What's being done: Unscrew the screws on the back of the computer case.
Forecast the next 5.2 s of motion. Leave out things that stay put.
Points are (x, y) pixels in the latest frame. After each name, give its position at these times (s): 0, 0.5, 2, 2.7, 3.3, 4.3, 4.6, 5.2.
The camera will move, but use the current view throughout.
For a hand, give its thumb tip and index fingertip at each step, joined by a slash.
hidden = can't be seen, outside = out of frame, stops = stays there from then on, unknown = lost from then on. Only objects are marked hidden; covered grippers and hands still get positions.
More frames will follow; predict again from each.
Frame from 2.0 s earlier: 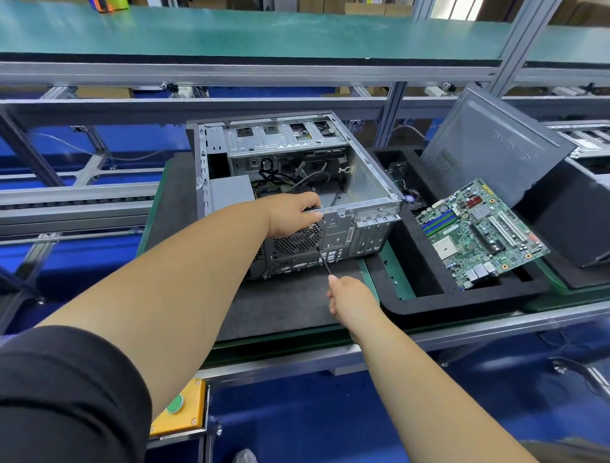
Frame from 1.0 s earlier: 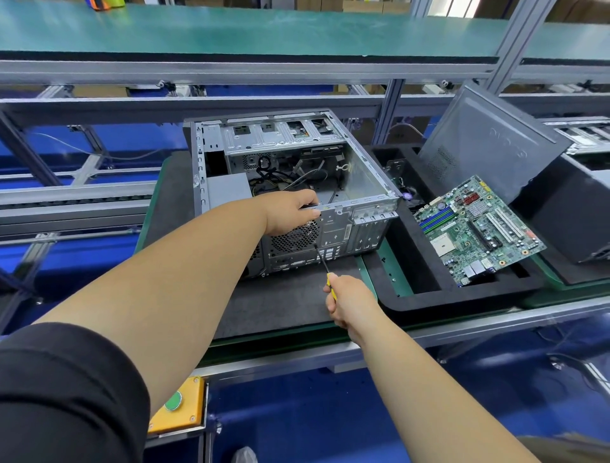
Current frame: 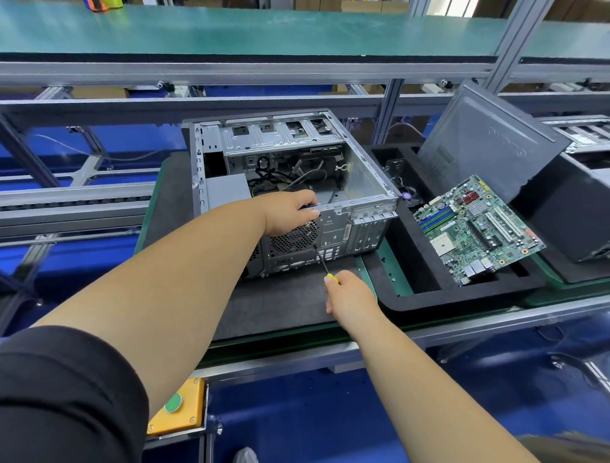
yellow and black screwdriver: (331, 278) (333, 289) (332, 279) (330, 285) (335, 284) (339, 276) (310, 277) (401, 258)
right hand: (331, 275)/(330, 291) (330, 277)/(319, 296) (328, 281)/(340, 289) (322, 279)/(333, 292) (328, 287)/(345, 289) (329, 278)/(331, 273) (303, 279)/(304, 273) (404, 261)/(393, 248)

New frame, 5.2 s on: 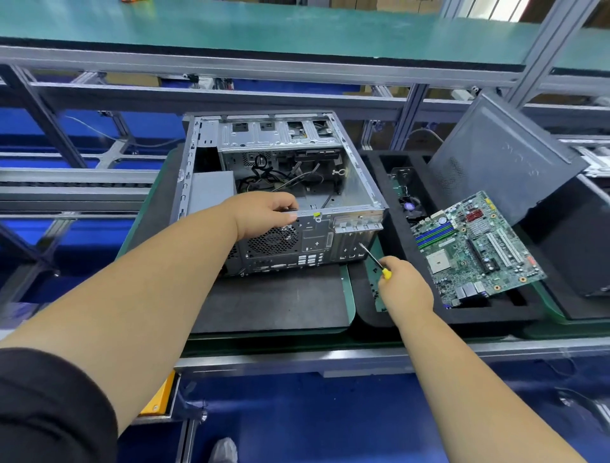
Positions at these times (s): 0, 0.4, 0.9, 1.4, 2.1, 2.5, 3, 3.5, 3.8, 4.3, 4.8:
yellow and black screwdriver: (385, 272) (349, 263) (269, 292) (258, 282) (262, 301) (258, 300) (259, 303) (250, 307) (255, 307) stops
left hand: (295, 215)/(295, 217) (281, 215)/(284, 212) (255, 220)/(273, 204) stops
right hand: (387, 275)/(379, 261) (343, 268)/(342, 261) (263, 295)/(265, 294) (263, 286)/(257, 296) (261, 286)/(252, 293) (261, 284)/(245, 300) (262, 290)/(236, 305) (239, 288)/(244, 300) (242, 283)/(246, 300) (247, 289)/(238, 303) (257, 289)/(235, 305)

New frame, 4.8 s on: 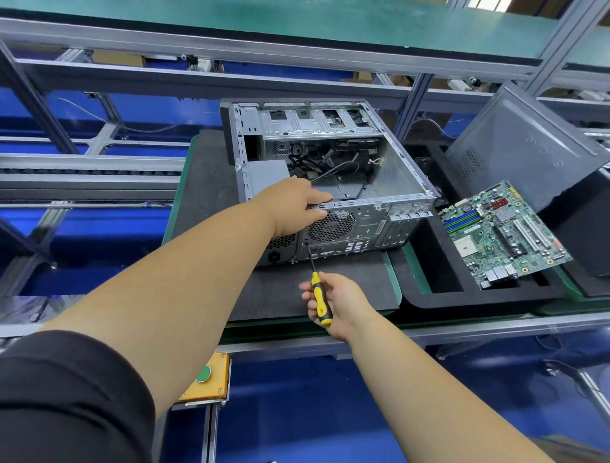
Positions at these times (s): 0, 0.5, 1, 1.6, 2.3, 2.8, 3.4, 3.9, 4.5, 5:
yellow and black screwdriver: (319, 291) (320, 294) (320, 294) (319, 294) (320, 292) (321, 278) (317, 291) (319, 279) (320, 290) (322, 276)
right hand: (317, 275)/(299, 291) (309, 275)/(302, 290) (310, 272)/(312, 289) (311, 276)/(305, 289) (314, 277)/(298, 291) (316, 278)/(320, 292) (315, 276)/(297, 290) (315, 278)/(323, 291) (317, 276)/(301, 285) (319, 282)/(328, 283)

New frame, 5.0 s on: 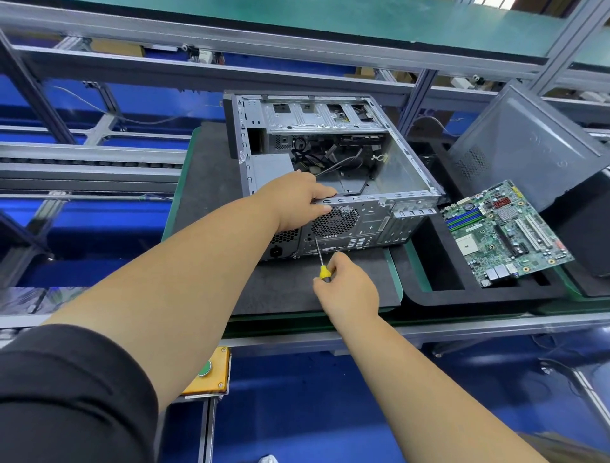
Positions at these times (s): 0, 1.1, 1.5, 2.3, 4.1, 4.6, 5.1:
yellow and black screwdriver: (325, 272) (358, 242) (363, 169) (341, 180) (338, 180) (362, 168) (344, 263)
left hand: (329, 203)/(336, 187) (332, 187)/(317, 202) (325, 181)/(320, 192) (305, 223)/(309, 224) (305, 241)/(305, 240) (300, 252)/(310, 256) (297, 238)/(304, 238)
right hand: (322, 277)/(331, 279) (354, 247)/(352, 257) (358, 179)/(352, 182) (338, 199)/(341, 201) (331, 197)/(333, 199) (363, 179)/(363, 171) (343, 270)/(342, 266)

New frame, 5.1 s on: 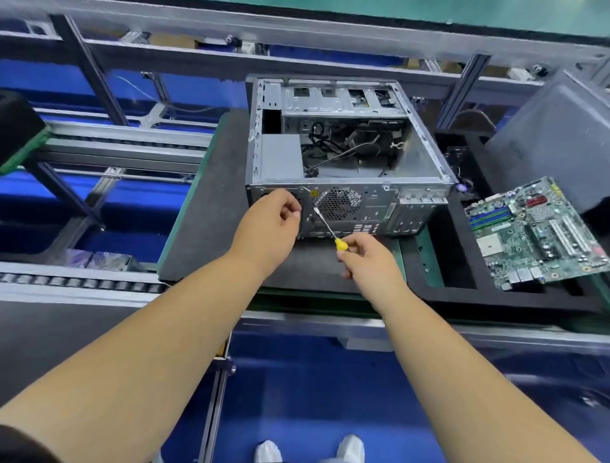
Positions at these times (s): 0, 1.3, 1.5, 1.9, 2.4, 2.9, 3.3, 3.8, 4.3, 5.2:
yellow and black screwdriver: (340, 244) (322, 269) (322, 268) (321, 268) (321, 270) (322, 270) (323, 268) (326, 267) (326, 267) (318, 269)
left hand: (293, 213)/(298, 213) (347, 157)/(348, 161) (349, 166)/(340, 176) (342, 164)/(323, 182) (345, 165)/(326, 181) (357, 183)/(333, 186) stops
right hand: (339, 251)/(337, 247) (322, 260)/(306, 255) (322, 260)/(306, 255) (317, 256)/(309, 260) (314, 256)/(310, 261) (321, 257)/(309, 263) (313, 257)/(313, 268) (329, 255)/(305, 266) (332, 253)/(308, 269) (323, 254)/(302, 266)

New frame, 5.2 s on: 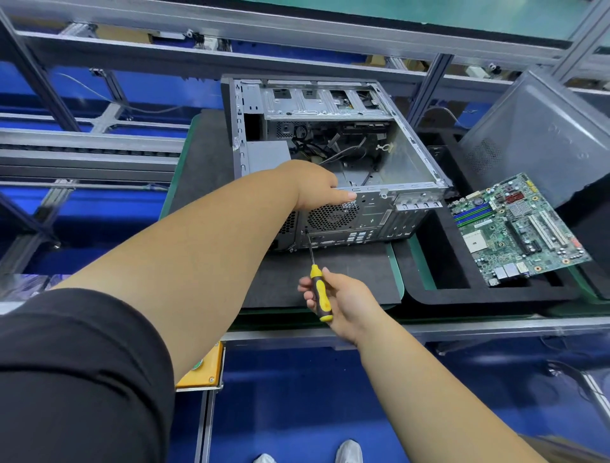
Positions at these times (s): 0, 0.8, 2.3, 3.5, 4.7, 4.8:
yellow and black screwdriver: (318, 285) (323, 270) (325, 272) (323, 273) (395, 260) (413, 251)
left hand: (352, 192)/(324, 195) (353, 192)/(324, 196) (353, 192)/(325, 195) (353, 191)/(324, 194) (354, 166)/(358, 164) (373, 171)/(378, 168)
right hand: (321, 269)/(301, 284) (314, 270)/(332, 271) (313, 268)/(330, 277) (313, 276)/(329, 279) (386, 265)/(395, 270) (404, 257)/(412, 261)

